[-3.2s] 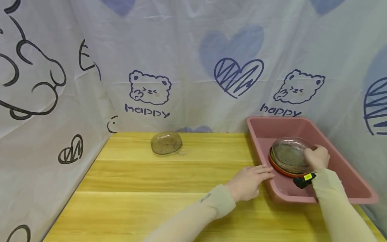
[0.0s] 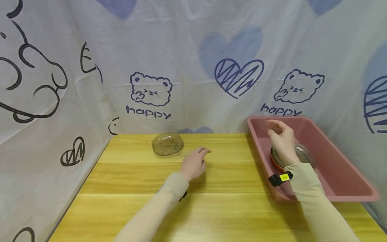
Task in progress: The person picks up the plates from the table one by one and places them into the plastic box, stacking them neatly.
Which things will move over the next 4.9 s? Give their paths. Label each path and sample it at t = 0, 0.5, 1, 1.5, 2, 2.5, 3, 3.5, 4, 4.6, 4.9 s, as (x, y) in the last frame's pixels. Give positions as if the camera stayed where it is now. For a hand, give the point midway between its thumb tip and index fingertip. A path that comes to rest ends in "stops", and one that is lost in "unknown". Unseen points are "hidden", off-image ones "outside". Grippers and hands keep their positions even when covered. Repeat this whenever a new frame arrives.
smoky glass plate: (167, 144) (167, 144) (167, 144) (167, 144) (170, 147) (175, 157) (177, 160) stops
left hand: (206, 153) (182, 151) (177, 155) (178, 156) (177, 156) (182, 159) (170, 153) (164, 156) stops
right hand: (263, 125) (229, 132) (216, 147) (212, 153) (208, 155) (204, 157) (201, 157) stops

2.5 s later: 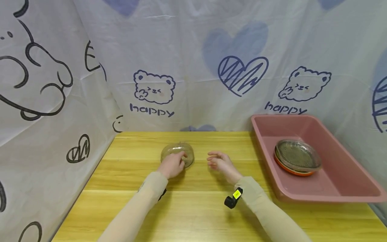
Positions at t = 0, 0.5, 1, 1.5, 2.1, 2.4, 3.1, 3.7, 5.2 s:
smoky glass plate: (178, 155) (180, 158) (179, 158) (180, 158) (181, 158) (182, 159) (186, 159) (195, 159) (213, 156)
left hand: (185, 157) (173, 151) (167, 154) (169, 155) (168, 156) (168, 155) (173, 154) (181, 152) (196, 148)
right hand: (207, 155) (204, 156) (202, 156) (203, 156) (203, 156) (204, 157) (209, 157) (215, 157) (220, 151)

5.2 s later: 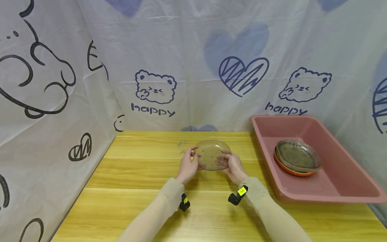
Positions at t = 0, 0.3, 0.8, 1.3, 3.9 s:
smoky glass plate: (213, 155) (213, 155) (215, 153) (220, 144) (300, 149)
left hand: (196, 148) (196, 147) (193, 144) (197, 143) (274, 173)
right hand: (220, 151) (221, 151) (224, 149) (229, 141) (309, 141)

